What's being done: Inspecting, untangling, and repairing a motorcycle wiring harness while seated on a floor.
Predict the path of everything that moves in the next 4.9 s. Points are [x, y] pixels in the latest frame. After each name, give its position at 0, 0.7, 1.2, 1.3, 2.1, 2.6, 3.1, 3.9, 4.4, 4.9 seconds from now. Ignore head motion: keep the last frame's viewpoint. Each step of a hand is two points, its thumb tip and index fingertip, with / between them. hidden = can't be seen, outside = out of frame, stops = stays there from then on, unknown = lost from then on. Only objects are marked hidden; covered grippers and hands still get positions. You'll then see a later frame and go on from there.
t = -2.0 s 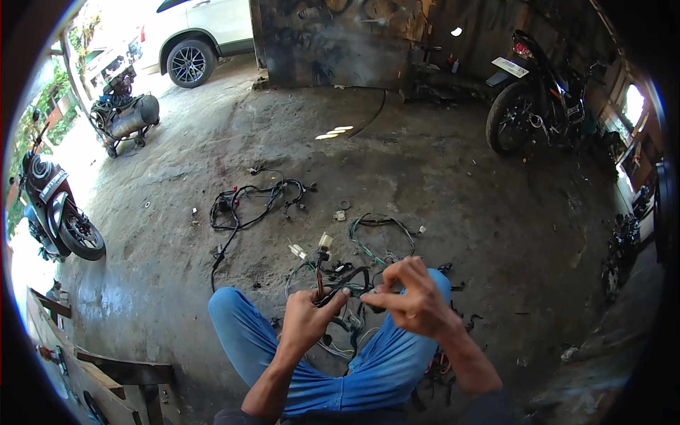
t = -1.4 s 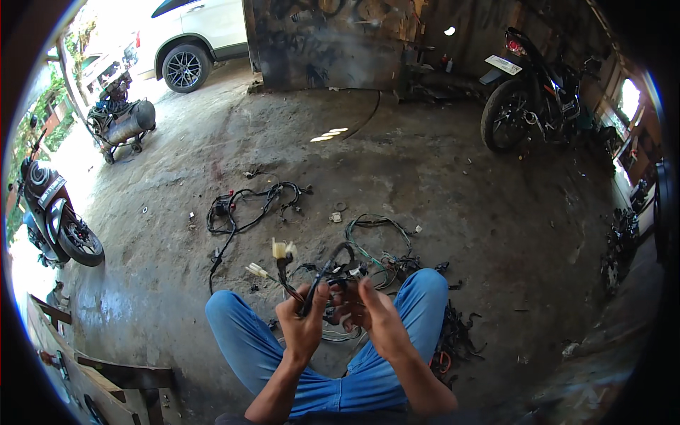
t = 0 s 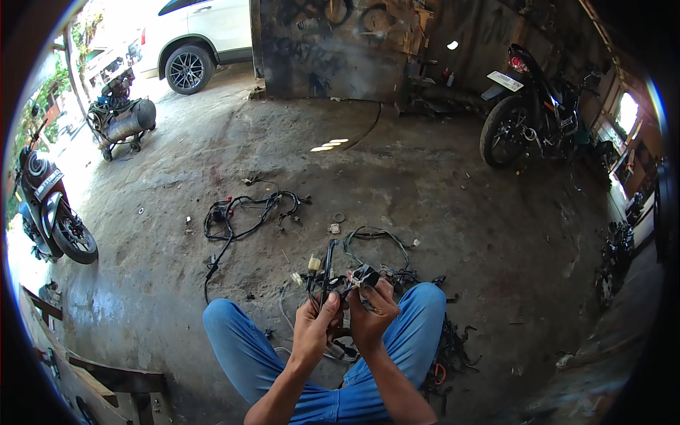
motorcycle wiring harness with coloured wires and white connectors: [331, 289] [326, 310] [328, 305] [327, 305] [316, 288] [325, 295] [326, 297] [299, 285] [321, 279] [318, 291]
left hand: [333, 295]/[341, 308] [344, 318]/[344, 313] [345, 311]/[339, 313] [343, 306]/[337, 312] [310, 274]/[320, 271] [327, 281]/[337, 269] [323, 294]/[330, 286] [281, 259]/[296, 249] [286, 247]/[312, 233] [293, 268]/[306, 271]
right hand: [353, 291]/[353, 276] [377, 281]/[354, 300] [371, 278]/[372, 280] [379, 276]/[379, 276] [475, 353]/[476, 348] [376, 308]/[379, 297] [346, 299]/[343, 287] [466, 341]/[468, 339] [357, 335]/[363, 314] [325, 327]/[325, 319]

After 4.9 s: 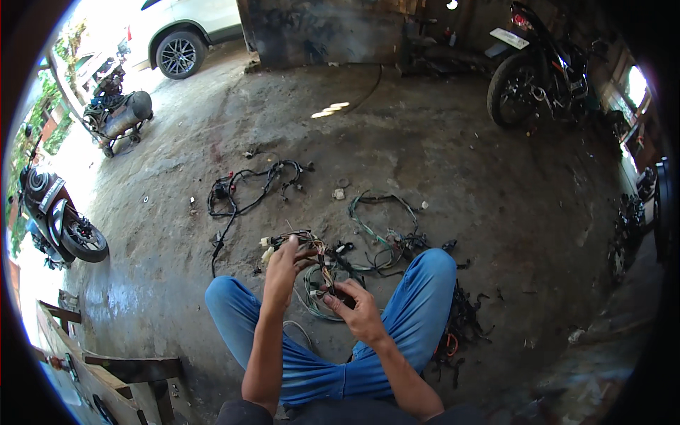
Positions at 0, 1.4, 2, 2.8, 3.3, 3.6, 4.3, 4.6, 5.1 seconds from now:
motorcycle wiring harness with coloured wires and white connectors: [319, 260] [334, 263] [310, 263] [311, 267] [328, 274] [332, 273] [332, 265] [328, 269] [331, 277]
orange-handled scissors: [449, 343] hidden [468, 339] [471, 353] [475, 347] [493, 342] [475, 322] [440, 335] [354, 357]
left hand: [291, 237]/[306, 239] [317, 268]/[340, 259] [296, 280]/[306, 263] [302, 286]/[307, 270] [317, 290]/[327, 278] [321, 290]/[331, 278] [324, 283]/[330, 271] [324, 286]/[329, 275] [323, 290]/[328, 284]
right hand: [326, 299]/[327, 290] [436, 342]/[456, 334] [479, 330]/[468, 331] [473, 345]/[482, 345] [469, 343]/[475, 341] [491, 333]/[497, 332] [473, 309]/[470, 314] [427, 333]/[429, 330] [342, 355]/[336, 357]

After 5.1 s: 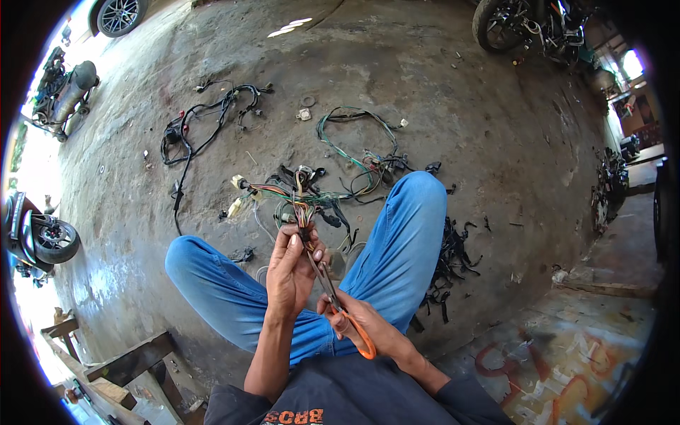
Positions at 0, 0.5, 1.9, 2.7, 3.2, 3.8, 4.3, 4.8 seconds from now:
motorcycle wiring harness with coloured wires and white connectors: [303, 220] [305, 221] [382, 243] [556, 204] [494, 300] [483, 319] [479, 312] [480, 319]
orange-handled scissors: [342, 313] [342, 308] [480, 276] [488, 321] [440, 347] [411, 333] [452, 342] [452, 342]
left hand: [295, 238]/[301, 230] [303, 243]/[305, 235] [377, 266]/[375, 265] [553, 209]/[547, 211] [494, 292]/[491, 308] [483, 311]/[480, 321] [482, 301]/[475, 312] [483, 311]/[474, 317]
right hand: [329, 317]/[322, 315] [325, 311]/[326, 304] [495, 279]/[446, 272] [499, 310]/[481, 304] [450, 334]/[439, 340] [411, 332]/[418, 334] [481, 332]/[478, 332] [473, 325]/[472, 325]

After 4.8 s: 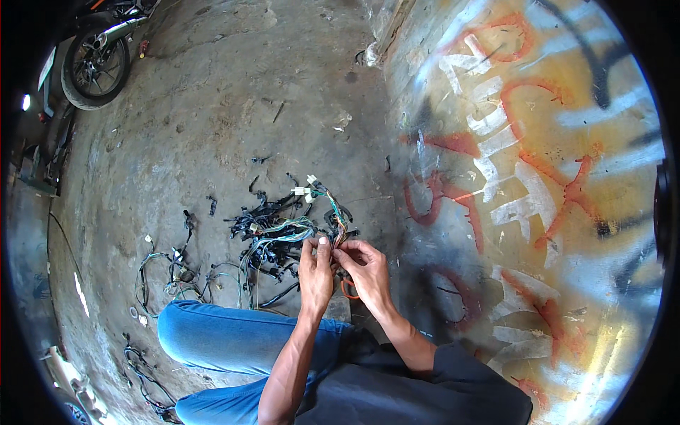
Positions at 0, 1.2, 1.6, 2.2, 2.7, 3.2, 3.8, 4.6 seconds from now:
motorcycle wiring harness with coloured wires and white connectors: [335, 239] [316, 235] [294, 243] [278, 256] [304, 254] [319, 253] [321, 258] [316, 266]
orange-handled scissors: [350, 287] [350, 287] [350, 287] [356, 277] [381, 267] stops
left hand: [321, 239]/[327, 248] [301, 238]/[322, 244] [278, 248]/[301, 253] [264, 263]/[281, 273] [288, 261]/[308, 275] [313, 262]/[328, 254] [312, 259]/[317, 249] [307, 264]/[312, 261]
right hand: [338, 252]/[339, 249] [384, 258]/[383, 266] [375, 263]/[369, 264] [368, 271]/[361, 263] [352, 244]/[343, 241] [325, 250]/[326, 236] [327, 268]/[333, 259] [328, 274]/[331, 266]

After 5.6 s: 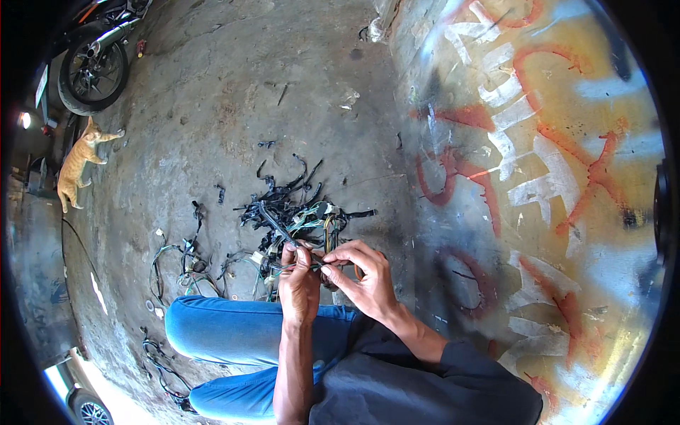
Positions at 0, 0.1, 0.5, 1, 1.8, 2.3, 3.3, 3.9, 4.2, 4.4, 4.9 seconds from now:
motorcycle wiring harness with coloured wires and white connectors: [317, 260] [318, 259] [314, 254] [316, 256] [94, 254] [93, 369] [220, 410] stops
left hand: [300, 252]/[302, 247] [300, 252]/[303, 245] [303, 254]/[304, 245] [306, 254]/[308, 247] [73, 257]/[79, 245] [85, 398]/[81, 385] [220, 420]/[216, 414] [223, 418]/[219, 409] [218, 415]/[218, 407] stops
right hand: [327, 269]/[331, 259] [329, 268]/[331, 259] [325, 266]/[329, 254] [323, 262]/[325, 254] [329, 262]/[323, 250] [187, 234]/[176, 231] [223, 404]/[214, 401] stops

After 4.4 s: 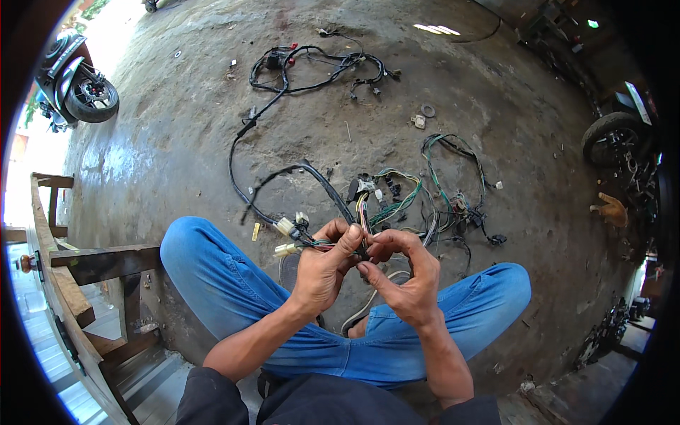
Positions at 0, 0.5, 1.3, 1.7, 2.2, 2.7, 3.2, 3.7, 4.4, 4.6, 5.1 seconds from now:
motorcycle wiring harness with coloured wires and white connectors: [360, 240] [359, 241] [375, 237] [374, 238] [363, 239] [367, 244] [362, 229] [441, 187] [423, 202] [420, 206] [425, 210]
left hand: [350, 230]/[355, 236] [342, 222]/[357, 232] [372, 238]/[376, 211] [375, 235]/[384, 212] [358, 218]/[378, 222] [381, 239]/[383, 244] [336, 228]/[330, 194] [423, 207]/[421, 167] [405, 206]/[408, 196] [404, 208]/[401, 204] [418, 201]/[413, 204]
right hand: [365, 266]/[378, 237] [366, 262]/[378, 237] [376, 251]/[385, 230] [385, 246]/[376, 238] [373, 256]/[360, 256] [418, 235]/[425, 214] [481, 203]/[466, 194] [453, 179]/[449, 169] [435, 197]/[434, 188] [442, 196]/[432, 194] [449, 197]/[435, 196]

